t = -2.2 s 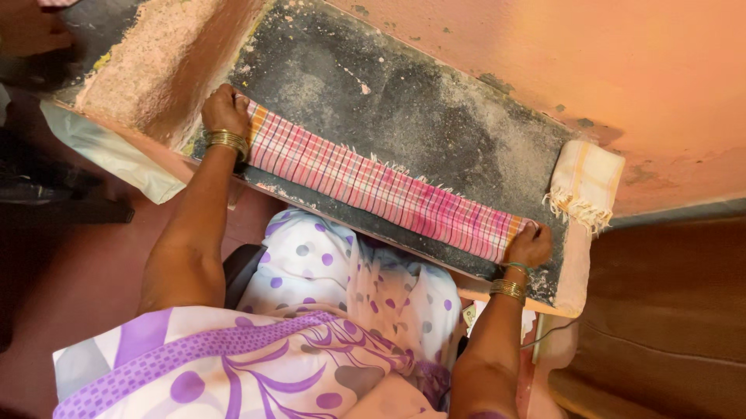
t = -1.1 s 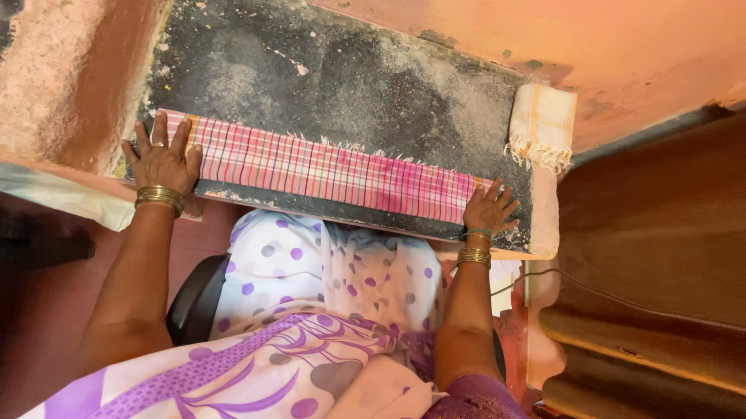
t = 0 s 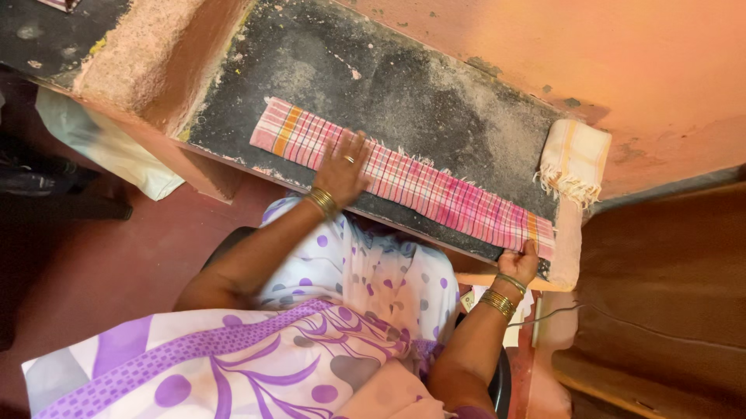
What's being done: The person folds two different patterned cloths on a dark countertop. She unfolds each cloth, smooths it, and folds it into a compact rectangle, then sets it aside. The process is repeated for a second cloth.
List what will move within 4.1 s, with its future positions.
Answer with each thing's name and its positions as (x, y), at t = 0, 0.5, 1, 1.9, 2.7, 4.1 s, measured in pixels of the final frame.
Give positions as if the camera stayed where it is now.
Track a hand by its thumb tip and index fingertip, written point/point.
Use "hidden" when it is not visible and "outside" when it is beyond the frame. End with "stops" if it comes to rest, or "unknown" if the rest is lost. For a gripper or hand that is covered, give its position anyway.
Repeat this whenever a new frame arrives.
pink plaid cloth: (402, 180) (427, 187) (358, 149) (332, 143) (361, 157) (364, 163)
left hand: (373, 179)/(367, 144) (411, 233)/(413, 195) (388, 231)/(396, 208) (381, 234)/(393, 214) (399, 254)/(415, 221) (379, 237)/(382, 208)
right hand: (536, 232)/(535, 228) (560, 192)/(556, 175) (298, 97)/(296, 76) (316, 159)/(328, 131) (427, 191)/(431, 192) (326, 173)/(332, 149)

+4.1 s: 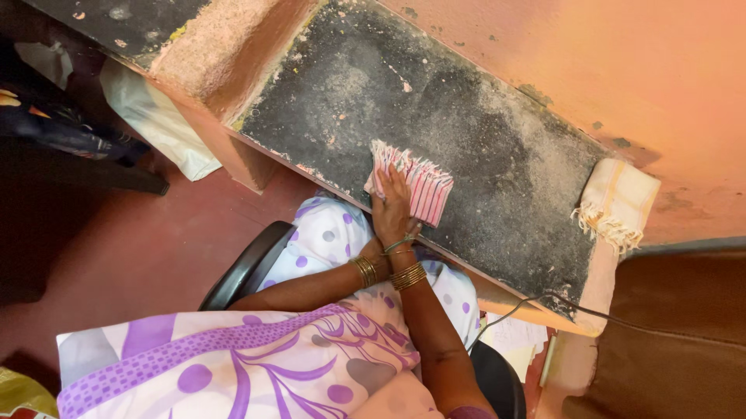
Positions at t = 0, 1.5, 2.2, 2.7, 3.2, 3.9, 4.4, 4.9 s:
pink plaid cloth: (410, 184) (425, 172) (415, 200) (405, 199) (406, 203) (422, 205) (427, 210) (423, 234)
left hand: (411, 259)/(418, 231) (379, 167)/(388, 168) (406, 180)/(417, 167) (391, 174)/(396, 159) (400, 191)/(405, 181) (410, 197)/(415, 185) (416, 193)/(425, 180) (424, 212)/(430, 227)
right hand: (371, 189)/(381, 166) (440, 191)/(445, 182) (448, 205)/(466, 192) (430, 187)/(432, 181) (437, 190)/(438, 194) (442, 213)/(444, 194) (449, 220)/(455, 202) (450, 212)/(452, 222)

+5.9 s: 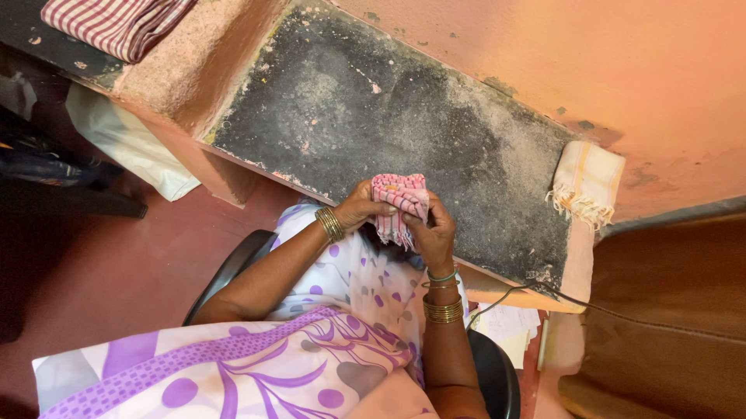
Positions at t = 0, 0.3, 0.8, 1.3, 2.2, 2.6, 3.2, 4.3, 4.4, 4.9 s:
pink plaid cloth: (399, 205) (411, 216) (413, 188) (405, 188) (410, 196) (416, 187) (421, 187) (478, 178) (501, 171) (550, 133)
left hand: (397, 209)/(404, 187) (400, 214)/(411, 174) (391, 184)/(374, 164) (384, 186)/(396, 170) (397, 194)/(391, 178) (397, 187)/(390, 189) (389, 185)/(383, 185) (418, 175)/(417, 163) (417, 178)/(417, 166) (410, 185)/(415, 174)
right hand: (405, 213)/(411, 194) (417, 217)/(425, 200) (395, 187)/(402, 171) (394, 190)/(403, 170) (443, 185)/(433, 181) (409, 173)/(411, 150) (384, 171)/(380, 153) (460, 198)/(479, 185) (478, 184)/(503, 172) (524, 147)/(539, 123)

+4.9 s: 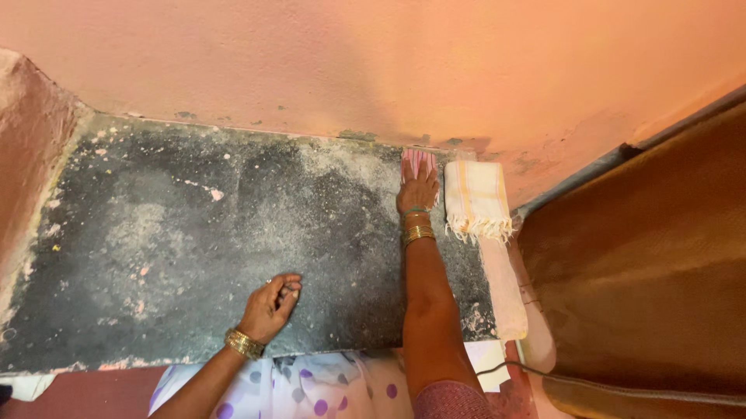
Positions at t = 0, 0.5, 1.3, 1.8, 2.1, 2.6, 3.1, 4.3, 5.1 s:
white and yellow checked cloth: (477, 199) (477, 199) (475, 207) (440, 247) (325, 281) (301, 294) (245, 316) (284, 319) (275, 315)
left hand: (294, 294)/(296, 278) (290, 305)/(292, 291) (294, 301)/(298, 289) (301, 297)/(301, 280) (293, 292)/(273, 263) (267, 295)/(267, 277) (187, 317)/(180, 304) (113, 311)/(74, 313) (156, 330)/(169, 314)
right hand: (406, 186)/(408, 158) (393, 171)/(412, 149) (451, 221)/(474, 196) (426, 267)/(440, 247) (306, 317)/(321, 288) (330, 294)/(339, 284) (278, 331)/(296, 297) (450, 297)/(463, 287) (420, 314)/(416, 304)

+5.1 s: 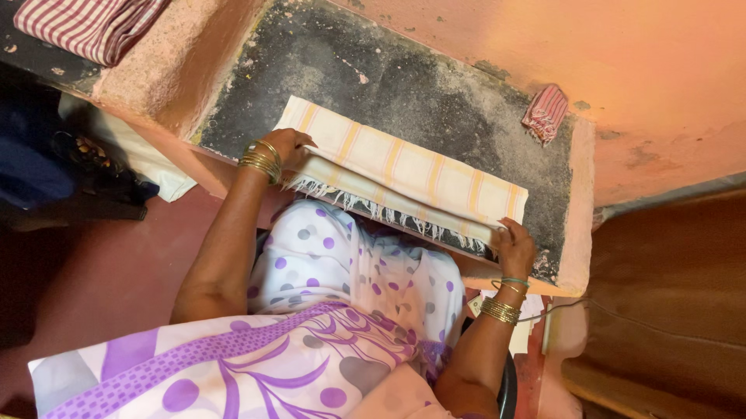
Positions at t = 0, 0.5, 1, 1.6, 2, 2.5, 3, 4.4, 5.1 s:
white and yellow checked cloth: (399, 175) (408, 146) (393, 142) (395, 137) (394, 140) (391, 153) (390, 149) (493, 15) (366, 157)
left hand: (304, 153)/(313, 147) (327, 39)/(321, 5) (323, 201)/(340, 162) (344, 191)/(349, 168) (351, 157)/(348, 156) (304, 167)/(304, 157) (308, 162)/(305, 149) unknown
right hand: (503, 230)/(502, 222) (543, 147)/(570, 126) (455, 236)/(461, 209) (450, 225)/(452, 212) (473, 193)/(472, 191) (483, 227)/(488, 212) (465, 227)/(477, 205) (689, 134)/(700, 119) (468, 298)/(463, 283)

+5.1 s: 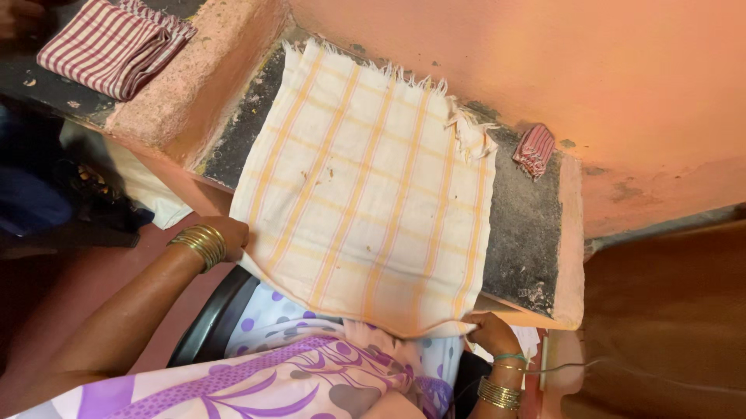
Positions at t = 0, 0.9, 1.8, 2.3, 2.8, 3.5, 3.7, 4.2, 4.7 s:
white and yellow checked cloth: (367, 192) (372, 183) (368, 158) (372, 161) (380, 169) (370, 184) (371, 183) (371, 185) (382, 160)
left hand: (235, 257)/(245, 246) (364, 147)/(360, 123) (367, 99)/(359, 76) (351, 85)/(344, 65) (308, 87)/(299, 67) (340, 147)/(342, 127) (285, 132)/(273, 111) (290, 116)/(283, 111) (364, 112)/(361, 84)
right hand: (467, 334)/(461, 318) (408, 163)/(415, 143) (455, 113)/(472, 99) (435, 108)/(448, 96) (473, 136)/(490, 127) (412, 174)/(423, 155) (466, 184)/(482, 173) (483, 177)/(483, 172) (452, 147)/(464, 130)

